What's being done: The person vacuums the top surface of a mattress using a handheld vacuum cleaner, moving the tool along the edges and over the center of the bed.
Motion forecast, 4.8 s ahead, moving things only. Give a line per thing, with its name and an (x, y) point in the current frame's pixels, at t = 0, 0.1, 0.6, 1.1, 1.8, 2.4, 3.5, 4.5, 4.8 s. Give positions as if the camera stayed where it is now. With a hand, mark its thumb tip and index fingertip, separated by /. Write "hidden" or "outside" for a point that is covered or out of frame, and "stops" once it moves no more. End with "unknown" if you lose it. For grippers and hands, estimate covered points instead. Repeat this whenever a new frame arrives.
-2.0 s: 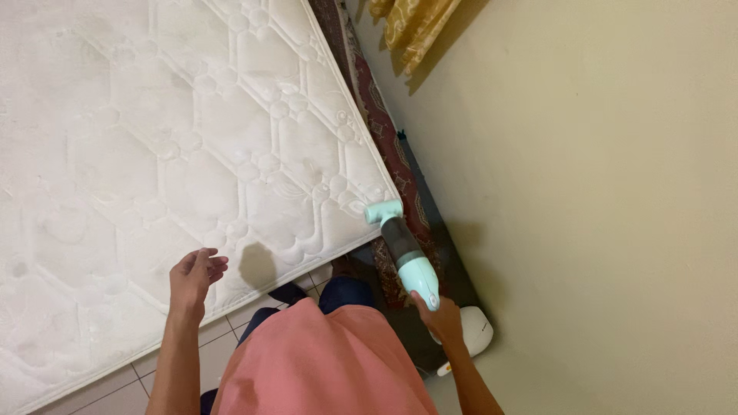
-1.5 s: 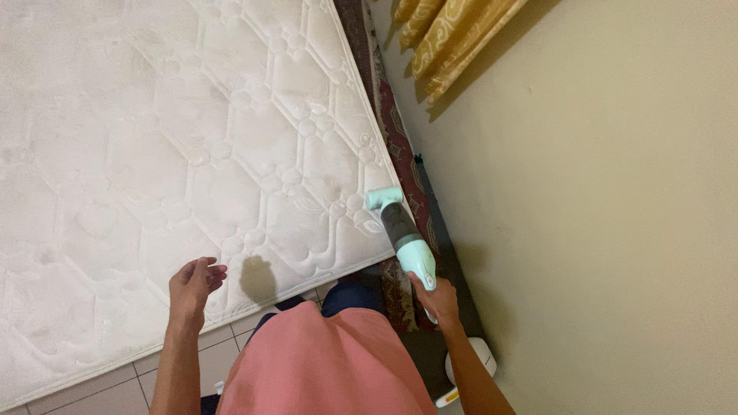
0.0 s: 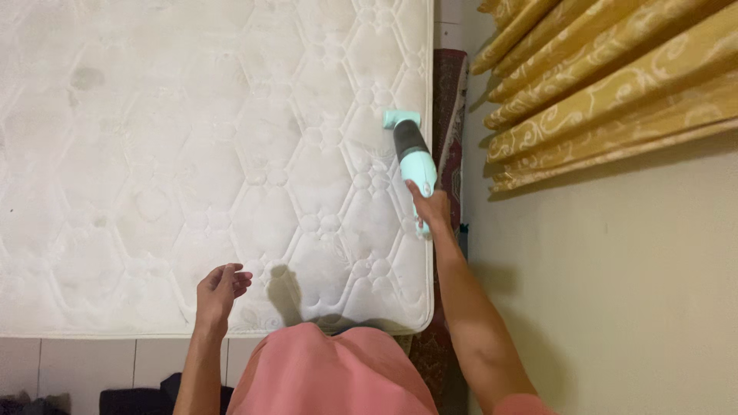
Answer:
mint green handheld vacuum cleaner: (415, 158) (412, 142) (403, 128) (409, 203) (407, 291) (413, 361) (421, 397) (409, 369) (406, 326)
left hand: (230, 264)/(243, 267) (227, 268)/(240, 270) (221, 290)/(234, 289) (222, 299)/(235, 298) (212, 329)/(226, 327) (214, 345)/(226, 343) (234, 384)/(245, 379) (227, 382)/(240, 376) (227, 383)/(239, 377)
right hand: (407, 183)/(419, 205) (405, 166)/(419, 181) (398, 153)/(407, 168) (400, 231)/(407, 248) (395, 323)/(404, 330) (398, 399)/(409, 404) outside (401, 412)/(415, 408) (398, 362)/(409, 361)

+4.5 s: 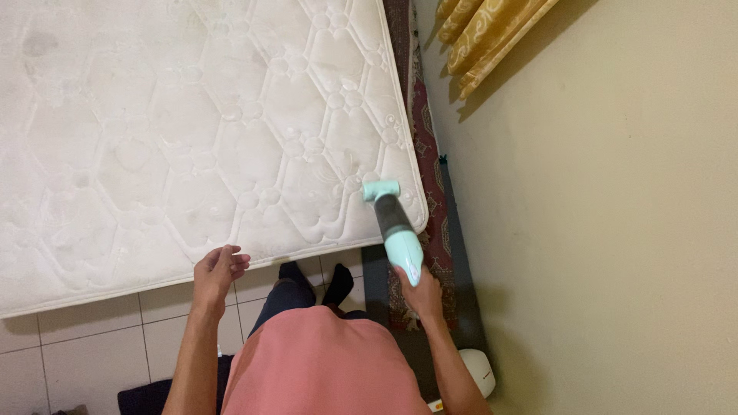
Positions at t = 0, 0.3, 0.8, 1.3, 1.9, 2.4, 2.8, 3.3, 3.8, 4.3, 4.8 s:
mint green handheld vacuum cleaner: (399, 234) (389, 194) (398, 238) (406, 274) (370, 189) (375, 216) (379, 270) (345, 235) (326, 196) (334, 276) (324, 249)
left hand: (226, 248)/(239, 250) (226, 249)/(238, 251) (232, 258)/(245, 260) (236, 270)/(246, 270) (216, 277)/(229, 278) (214, 280)/(227, 280) (199, 275)/(212, 276) (166, 285)/(181, 283) (145, 295)/(161, 292) (149, 294)/(165, 294) (137, 299)/(156, 298)
right hand: (398, 269)/(412, 271) (386, 225)/(399, 230) (397, 273)/(409, 273) (408, 313)/(421, 312) (366, 221)/(383, 227) (375, 250)/(389, 251) (379, 310)/(395, 307) (343, 271)/(357, 276) (320, 226)/(337, 236) (329, 314)/(344, 315) (317, 284)/(337, 287)

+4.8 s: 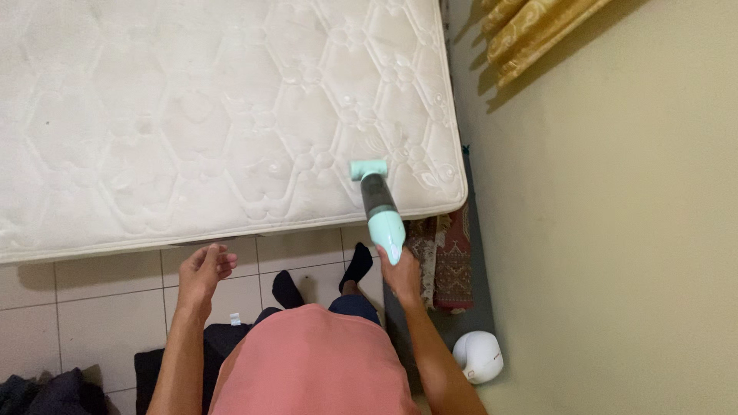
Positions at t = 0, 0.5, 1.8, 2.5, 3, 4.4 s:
mint green handheld vacuum cleaner: (384, 216) (369, 148) (363, 247) (346, 154) (344, 200) (319, 158)
left hand: (213, 247)/(226, 249) (187, 260)/(199, 260) (179, 262)/(192, 263) (171, 273)/(186, 272) (178, 269)/(193, 270) (147, 266)/(166, 266)
right hand: (378, 248)/(393, 254) (363, 176)/(379, 188) (357, 283)/(371, 285) (342, 183)/(363, 190) (339, 233)/(360, 236) (316, 188)/(337, 195)

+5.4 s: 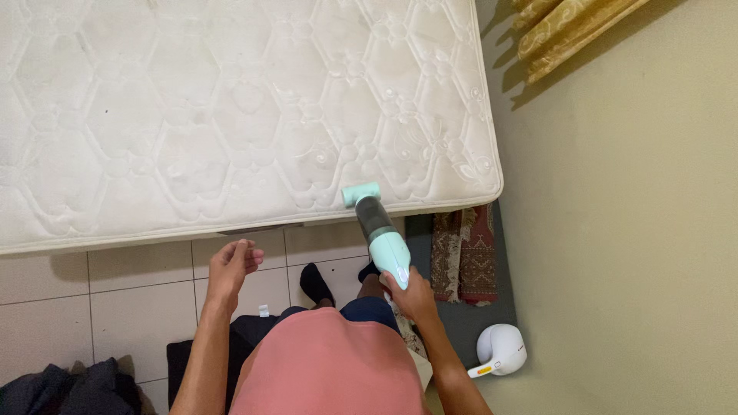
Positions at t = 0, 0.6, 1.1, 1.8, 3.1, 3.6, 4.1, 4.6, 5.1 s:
mint green handheld vacuum cleaner: (383, 236) (363, 197) (346, 142) (353, 173) (348, 178) (332, 138) (350, 195) (351, 231) (334, 203)
left hand: (243, 242)/(255, 245) (232, 247)/(244, 251) (227, 248)/(241, 248) (233, 248)/(246, 249) (224, 250)/(237, 251) (217, 255)/(231, 256) (219, 255)/(233, 256) (223, 253)/(237, 254) (218, 257)/(232, 257)
right hand: (384, 273)/(405, 277) (361, 229)/(379, 235) (343, 170)/(362, 177) (352, 203)/(370, 207) (346, 210)/(364, 219) (326, 168)/(348, 174) (355, 228)/(369, 233) (354, 268)/(374, 265) (334, 237)/(353, 239)

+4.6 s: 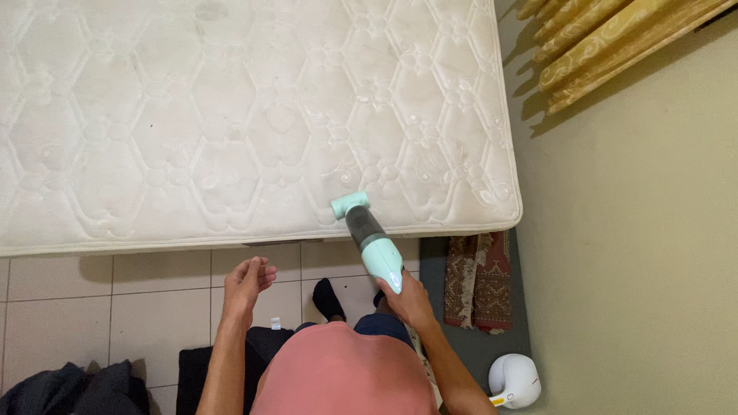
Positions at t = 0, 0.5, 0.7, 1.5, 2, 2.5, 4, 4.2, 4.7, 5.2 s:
mint green handheld vacuum cleaner: (376, 244) (361, 216) (353, 201) (332, 163) (333, 191) (327, 177) (319, 210) (315, 184) (310, 158) (305, 225)
left hand: (255, 259)/(267, 261) (251, 263)/(262, 264) (251, 259)/(264, 262) (282, 253)/(293, 264) (347, 233)/(341, 234) (341, 199)/(342, 211) (330, 240)/(328, 261) (326, 210)/(322, 233) (320, 185)/(310, 204) (315, 258)/(312, 278)
right hand: (378, 281)/(397, 279) (361, 249)/(378, 253) (353, 232)/(372, 239) (324, 185)/(351, 189) (348, 216)/(337, 226) (407, 230)/(389, 247) (475, 224)/(465, 236) (472, 226)/(464, 239) (472, 231)/(463, 243) (460, 223)/(453, 236)

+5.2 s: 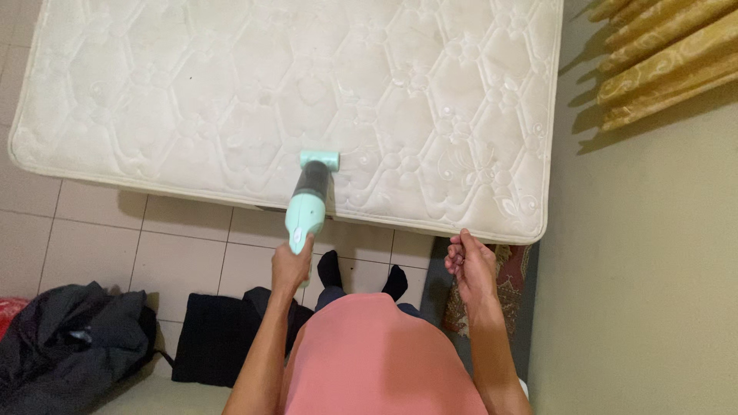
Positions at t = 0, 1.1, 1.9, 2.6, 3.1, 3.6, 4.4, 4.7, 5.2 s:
mint green handheld vacuum cleaner: (308, 201) (302, 163) (298, 134) (276, 235) (297, 192) (321, 131) (312, 219) (322, 249) (334, 220)
left hand: (311, 236)/(306, 254) (308, 192)/(304, 213) (301, 164)/(293, 182) (277, 274)/(273, 294) (298, 226)/(293, 246) (324, 161)/(312, 179) (309, 257)/(303, 276) (321, 289)/(309, 300) (336, 256)/(330, 277)
right hand: (465, 231)/(455, 243) (477, 248)/(465, 258) (458, 238)/(446, 248) (447, 235)/(436, 248) (454, 246)/(441, 257) (460, 262)/(447, 271) (473, 255)/(460, 265) (482, 256)/(469, 267) (495, 261)/(482, 271)

